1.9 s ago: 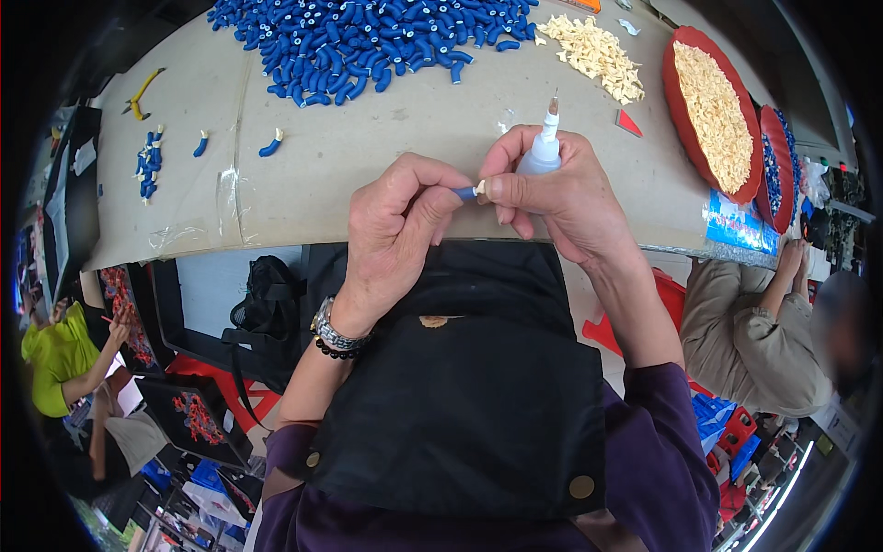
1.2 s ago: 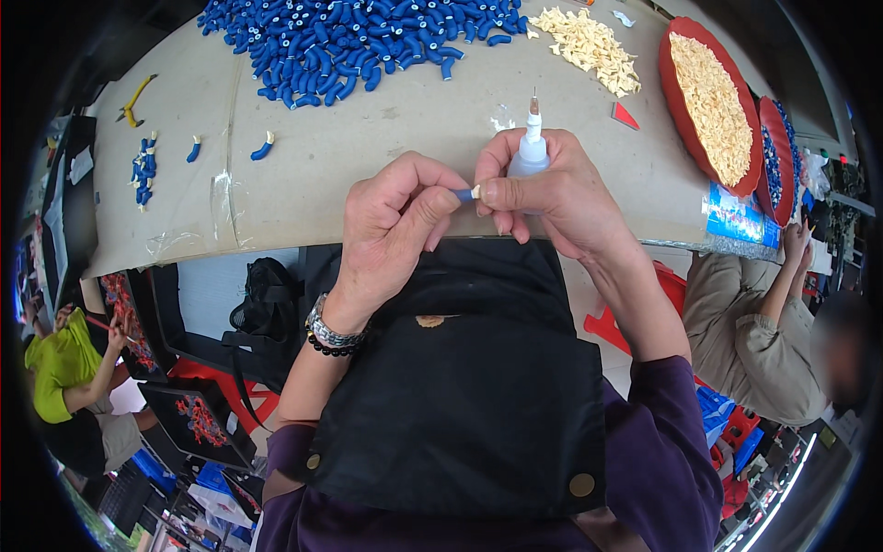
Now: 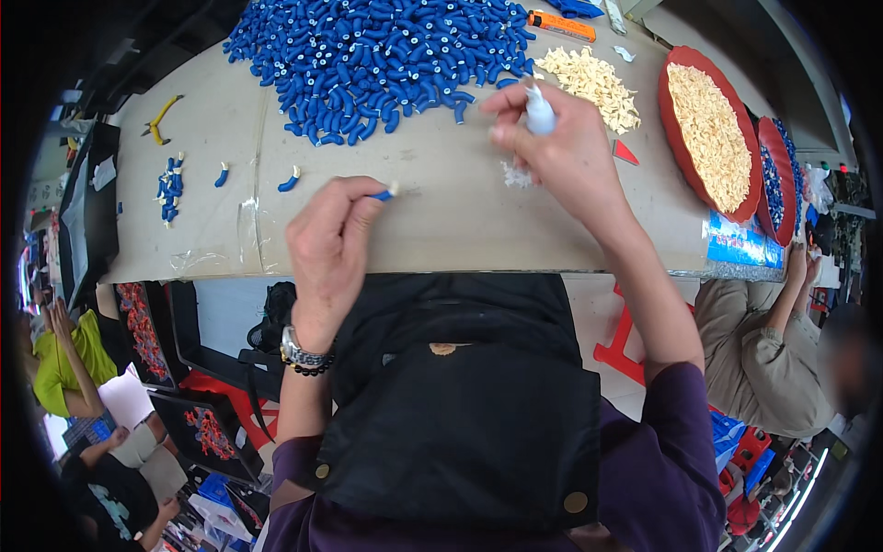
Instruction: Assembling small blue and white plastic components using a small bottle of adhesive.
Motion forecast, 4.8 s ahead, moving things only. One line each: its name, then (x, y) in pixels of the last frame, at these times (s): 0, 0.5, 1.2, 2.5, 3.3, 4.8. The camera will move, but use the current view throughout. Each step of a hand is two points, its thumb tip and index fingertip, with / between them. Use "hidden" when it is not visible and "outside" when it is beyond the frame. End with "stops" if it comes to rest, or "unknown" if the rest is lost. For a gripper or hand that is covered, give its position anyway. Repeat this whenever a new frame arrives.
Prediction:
small glue bottle: (539, 113) (480, 93) (484, 118) (555, 166) (567, 167) (565, 179)
curved blue plastic piece: (382, 196) (301, 174) stops
small cream plastic piece: (395, 189) (315, 172) stops
curved blue plastic piece: (459, 112) (459, 112) (455, 121) (459, 201) (456, 198) (462, 202)
left hand: (373, 197)/(373, 190) (302, 179)/(290, 169) (420, 150)/(418, 147) (472, 205)/(472, 196) (454, 201)/(460, 190) (453, 200)/(460, 198)
right hand: (492, 135)/(493, 121) (484, 98)/(479, 89) (475, 125)/(475, 110) (549, 181)/(544, 141) (593, 161)/(587, 137) (561, 174)/(574, 156)

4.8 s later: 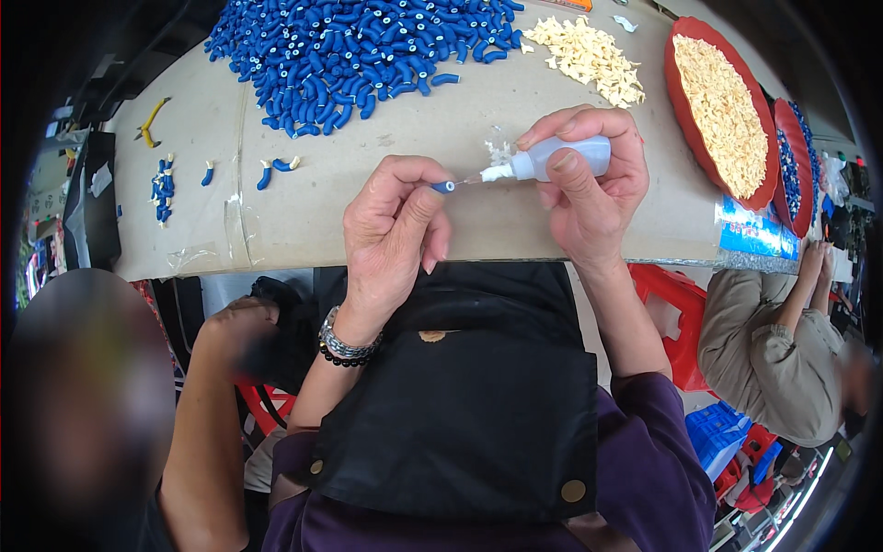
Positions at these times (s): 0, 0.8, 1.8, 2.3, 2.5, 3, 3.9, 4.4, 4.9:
small glue bottle: (559, 159) (627, 100) (566, 59) (566, 111) (603, 106) (566, 114) (528, 155) (523, 159) (520, 162)
curved blue plastic piece: (443, 186) (439, 192) (439, 193) (444, 191) (442, 191) (447, 192) (456, 193) (465, 202) (467, 206)
small cream plastic piece: hidden hidden hidden hidden (563, 110) (537, 133) (475, 194) (478, 200) (477, 204)
right hand: (553, 153)/(570, 133) (610, 105)/(631, 64) (556, 75)/(564, 57) (562, 113)/(557, 100) (576, 120)/(579, 99) (565, 111)/(554, 103) (475, 186)/(492, 169) (476, 195)/(494, 175) (475, 196)/(497, 176)

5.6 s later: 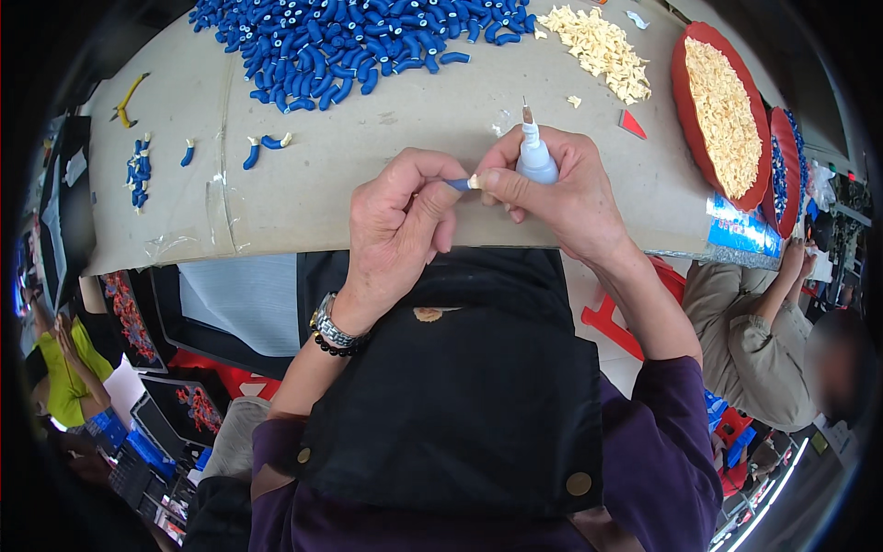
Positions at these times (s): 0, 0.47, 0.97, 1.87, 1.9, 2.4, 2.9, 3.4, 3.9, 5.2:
small glue bottle: (535, 159) (526, 158) (528, 159) (584, 159) (589, 159) (657, 160) (663, 154) (658, 150) (656, 155) (654, 145)
curved blue plastic piece: (458, 185) (458, 192) (460, 190) (385, 150) (365, 141) (253, 140) (246, 144) (251, 139) (229, 172) hidden
small cream plastic piece: (473, 182) (469, 187) (470, 186) (392, 133) (376, 126) (267, 130) (258, 123) (251, 126) hidden hidden
left hand: (453, 180)/(460, 180) (453, 185)/(461, 188) (454, 187)/(462, 190) (379, 163)/(382, 152) (350, 156)/(353, 142) (253, 149)/(249, 135) (258, 149)/(242, 138) (277, 145)/(243, 122) (242, 158)/(224, 158) (344, 101)/(322, 109)
right hand: (481, 176)/(484, 177) (477, 182)/(485, 185) (477, 181)/(484, 181) (543, 152)/(526, 134) (556, 149)/(539, 129) (626, 139)/(621, 130) (632, 136)/(632, 126) (627, 130)/(627, 125) (629, 131)/(627, 128) (618, 127)/(630, 101)

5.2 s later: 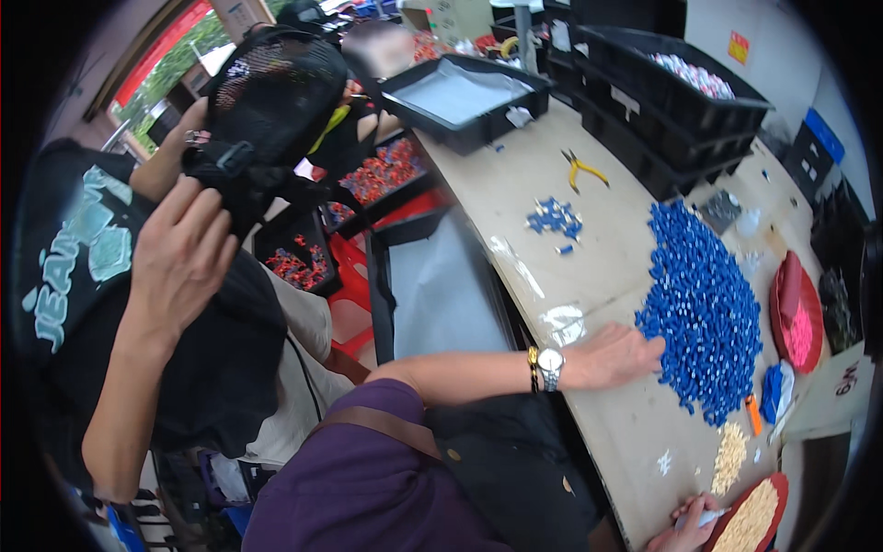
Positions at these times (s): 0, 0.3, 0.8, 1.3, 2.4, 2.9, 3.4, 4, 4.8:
small glue bottle: (701, 519) (717, 510) (714, 511) (711, 512) (690, 475) (693, 483) (691, 483) stops
curved blue plastic piece: hidden hidden (659, 403) (663, 406) (657, 432) (654, 434) (654, 436) stops
left hand: (650, 365)/(641, 355) (677, 399)/(668, 398) (656, 413)/(653, 407) (660, 411)/(660, 410) (657, 427)/(660, 431) (655, 430)/(656, 433) (655, 431)/(655, 434) (653, 432)/(654, 437) (652, 438)/(652, 442)
right hand: (697, 497)/(714, 490) (706, 495)/(719, 489) (705, 491)/(714, 487) (703, 493)/(721, 483) (680, 475)/(700, 467) (694, 487)/(705, 478) (691, 483)/(703, 477) (692, 480)/(702, 475) (681, 479)/(695, 474)

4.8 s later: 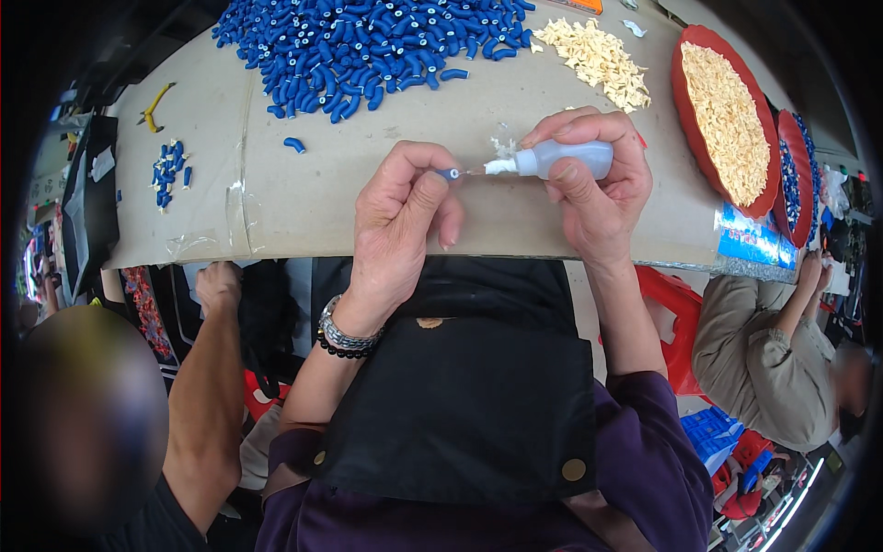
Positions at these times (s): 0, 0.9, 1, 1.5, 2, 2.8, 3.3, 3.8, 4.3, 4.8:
small glue bottle: (563, 159) (638, 107) (636, 86) (556, 38) (561, 78) (555, 105) (545, 169) (527, 183) (528, 182) (536, 176)
curved blue plastic piece: (448, 175) (445, 180) (446, 182) (447, 187) (449, 187) (447, 189) (452, 187) (455, 192) (458, 197) (464, 198)
small cream plastic piece: hidden hidden hidden hidden hidden hidden (482, 178) (471, 195) stops
left hand: (443, 171)/(455, 170) (440, 182)/(449, 177) (440, 183)/(449, 178) (446, 185)/(452, 183) (447, 185)/(456, 183) (444, 183)/(456, 181) (446, 182)/(460, 177) (450, 185)/(465, 183) (452, 188)/(466, 188) (459, 191)/(470, 194)
right hand: (550, 163)/(565, 136) (625, 116)/(640, 83) (612, 94)/(630, 67) (548, 51)/(548, 37) (557, 86)/(560, 74) (540, 110)/(538, 99) (490, 175)/(497, 171) (483, 187)/(483, 197) (482, 189)/(483, 199) (481, 188)/(487, 189)

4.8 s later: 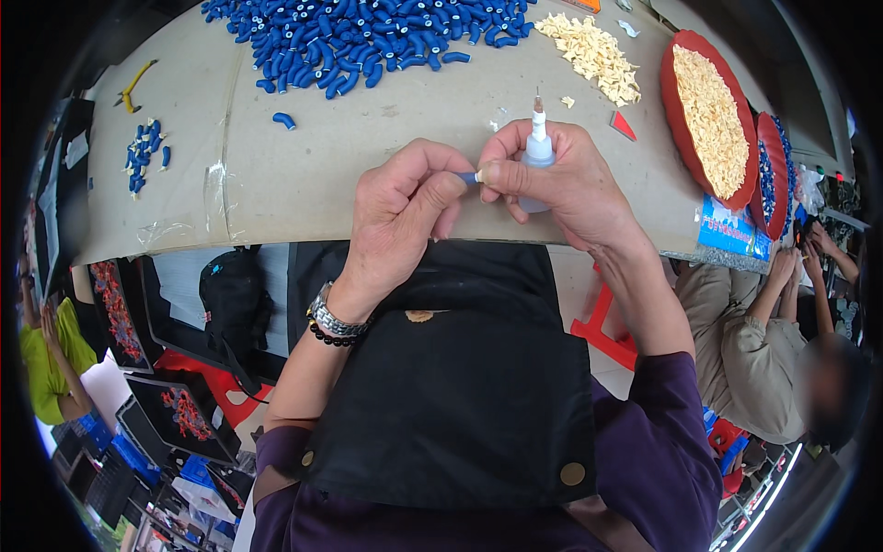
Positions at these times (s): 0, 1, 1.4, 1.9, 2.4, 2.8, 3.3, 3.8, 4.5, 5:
small glue bottle: (537, 160) (532, 158) (569, 158) (579, 151) (576, 158) (569, 157) (554, 167) (548, 167) (550, 167) (638, 133)
curved blue plastic piece: (468, 178) (463, 179) (411, 160) (307, 141) (228, 135) stops
small cream plastic piece: (480, 177) (472, 177) (428, 154) (242, 107) (239, 125) stops
curved blue plastic piece: (284, 120) (284, 120) (284, 120) (284, 120) (317, 124) (430, 152) (436, 167) (438, 170) (439, 171) (443, 176)
left hand: (458, 173)/(467, 177) (452, 176)/(462, 182) (401, 168)/(408, 159) (246, 130)/(244, 109) (315, 138)/(315, 121) (432, 165)/(426, 144) (437, 175)/(435, 154) (439, 176)/(436, 158) (440, 179)/(438, 162) (446, 185)/(440, 167)
right hand: (482, 170)/(486, 172) (477, 173)/(485, 178) (522, 157)/(510, 132) (536, 148)/(531, 130) (549, 172)/(554, 124) (555, 179)/(570, 126) (548, 184)/(559, 155) (542, 183)/(553, 157) (549, 183)/(554, 159) (606, 141)/(626, 118)

